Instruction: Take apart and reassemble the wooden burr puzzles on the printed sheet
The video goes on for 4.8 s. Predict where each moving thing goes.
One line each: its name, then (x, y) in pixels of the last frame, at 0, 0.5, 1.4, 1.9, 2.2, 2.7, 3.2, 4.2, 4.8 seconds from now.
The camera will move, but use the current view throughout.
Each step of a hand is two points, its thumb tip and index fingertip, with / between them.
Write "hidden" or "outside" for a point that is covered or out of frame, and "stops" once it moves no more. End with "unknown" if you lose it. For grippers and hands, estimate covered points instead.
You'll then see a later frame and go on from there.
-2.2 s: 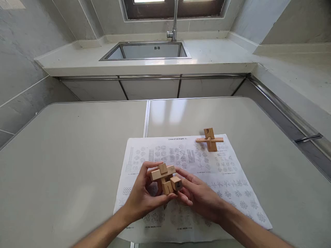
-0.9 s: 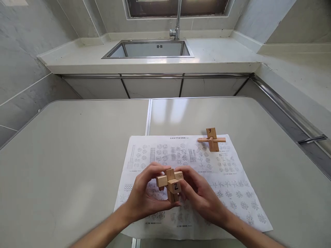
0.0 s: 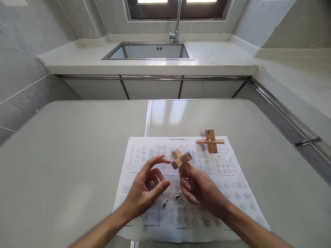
notched wooden block marked 2: (183, 159) (197, 145) stops
notched wooden block: (180, 158) (195, 145) stops
notched wooden block: (181, 162) (196, 147) (195, 144) stops
left hand: (170, 181)/(166, 157) (167, 174)/(168, 168) (169, 175)/(169, 175) stops
right hand: (186, 164)/(182, 179) (197, 147)/(195, 155) (172, 184)/(174, 190) stops

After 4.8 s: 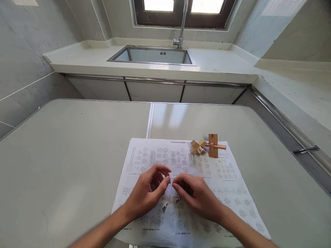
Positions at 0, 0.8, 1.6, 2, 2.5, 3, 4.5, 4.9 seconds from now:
right hand: (175, 186)/(174, 192) (175, 185)/(175, 192) (174, 185)/(175, 191) (183, 171)/(185, 183) (212, 150)/(207, 164) (216, 148)/(212, 160) (213, 146)/(212, 152) (215, 145)/(213, 148)

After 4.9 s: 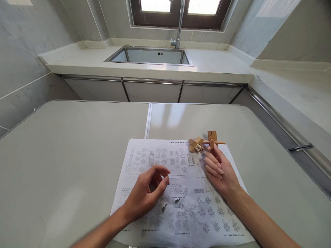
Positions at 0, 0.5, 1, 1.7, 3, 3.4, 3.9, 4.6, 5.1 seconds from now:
flat wooden slat with wide notch: (212, 145) (219, 141) (181, 173) (169, 178) (180, 172) (168, 184) (139, 151) (136, 149) (137, 150)
flat notched wooden slat marked 3: (213, 141) (218, 140) (178, 181) (170, 185) (169, 171) (176, 163) (182, 161) (176, 170) (173, 180)
flat wooden slat with closed slot: (214, 143) (219, 141) (179, 182) (170, 188) (173, 177) (176, 168) (183, 165) (179, 172) (176, 182)
left hand: (169, 178)/(170, 177) (169, 178)/(170, 177) (175, 198)/(169, 165) (178, 219)/(171, 165) (172, 194)/(169, 180) (166, 183)/(159, 182) (140, 150)/(137, 146) (135, 149)/(132, 150) (135, 149)/(131, 151)
right hand: (213, 145)/(211, 148) (212, 147)/(210, 158) (179, 190)/(177, 198) (175, 196)/(185, 202) (182, 181)/(184, 192) (184, 173)/(184, 183) (186, 171)/(176, 173) (185, 176)/(174, 180) (183, 184)/(174, 192)

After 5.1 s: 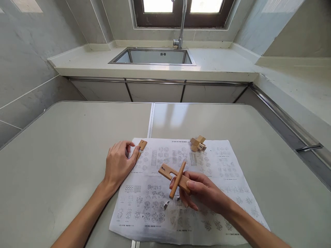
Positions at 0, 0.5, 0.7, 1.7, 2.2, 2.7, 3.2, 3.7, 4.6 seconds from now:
flat notched wooden slat marked 3: (174, 178) (175, 181) (175, 181) (175, 180) (175, 179) (174, 179) (166, 162) (170, 167) (170, 168)
flat wooden slat with closed slot: (178, 179) (177, 184) (178, 183) (183, 186) (186, 186) (190, 186) (184, 175) (178, 177) (176, 177)
left hand: (138, 147)/(135, 150) (163, 167)/(166, 171) (164, 168)/(166, 173) (163, 168)/(164, 173) (165, 169)/(163, 172) (163, 168)/(162, 172) (160, 164)/(157, 166) (163, 170)/(161, 170) (164, 172)/(163, 172)
right hand: (185, 182)/(176, 189) (188, 186)/(186, 191) (190, 184)/(185, 180) (190, 187)/(181, 173) (188, 179)/(182, 175) (189, 176)/(185, 176) (183, 171)/(185, 165) (183, 171)/(180, 166) (179, 174)/(178, 164)

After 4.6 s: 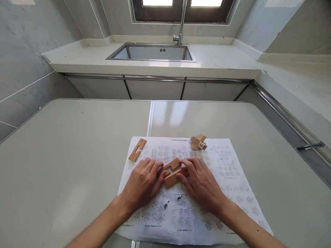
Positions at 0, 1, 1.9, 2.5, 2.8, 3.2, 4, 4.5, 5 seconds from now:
flat wooden slat with wide notch: (138, 150) (138, 150) (131, 147) stops
flat notched wooden slat marked 3: (170, 167) (157, 154) (143, 145) (140, 149) stops
flat wooden slat with closed slot: (176, 176) (165, 160) (152, 147) (149, 150) stops
notched wooden block marked 2: (199, 143) (199, 143) (199, 143) (199, 143) (199, 143) (198, 143) (186, 153) (175, 186) (179, 199)
notched wooden block: (198, 143) (198, 143) (198, 143) (198, 143) (198, 143) (197, 142) (184, 154) (167, 185) (166, 195)
notched wooden block: (199, 142) (199, 142) (199, 142) (199, 142) (199, 142) (197, 141) (184, 156) (171, 188) (172, 198)
left hand: (164, 171)/(163, 171) (159, 168)/(170, 158) (154, 161)/(159, 154) (165, 181)/(169, 185) (165, 181)/(170, 185) (166, 180)/(169, 185) (168, 181)/(169, 177) (177, 213)/(177, 172) (180, 227)/(179, 181)
right hand: (180, 173)/(178, 163) (184, 169)/(183, 159) (185, 168)/(183, 161) (197, 154)/(203, 143) (197, 154)/(201, 142) (197, 154)/(200, 143) (195, 162)/(191, 163) (183, 187)/(180, 184) (177, 200)/(173, 200)

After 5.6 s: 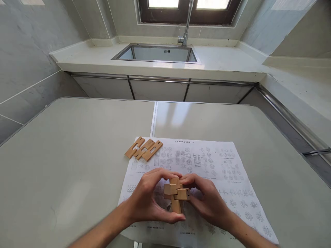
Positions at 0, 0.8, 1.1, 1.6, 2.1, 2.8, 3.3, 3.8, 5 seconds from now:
notched wooden block marked 2: (182, 194) (183, 185) (185, 185) (183, 180) (183, 178) (182, 177) (182, 177) (182, 177) (175, 185)
notched wooden block: (171, 190) (169, 180) (170, 180) (164, 170) (166, 173) (173, 181) (186, 163) (188, 164) (180, 180)
notched wooden block: (176, 196) (175, 188) (175, 188) (167, 176) (169, 179) (176, 191) (172, 191) (172, 183) (168, 186)
left hand: (187, 223)/(179, 182) (183, 203)/(176, 181) (183, 199)/(176, 179) (173, 185)/(169, 169) (178, 196)/(171, 168) (185, 214)/(180, 176) (181, 214)/(171, 181) (180, 197)/(172, 173) (178, 191)/(181, 173)
right hand: (184, 192)/(181, 189) (179, 199)/(179, 178) (183, 191)/(177, 179) (182, 185)/(182, 179) (183, 180)/(181, 176) (183, 187)/(178, 179) (192, 171)/(188, 169) (192, 168)/(194, 171) (183, 187)/(184, 189)

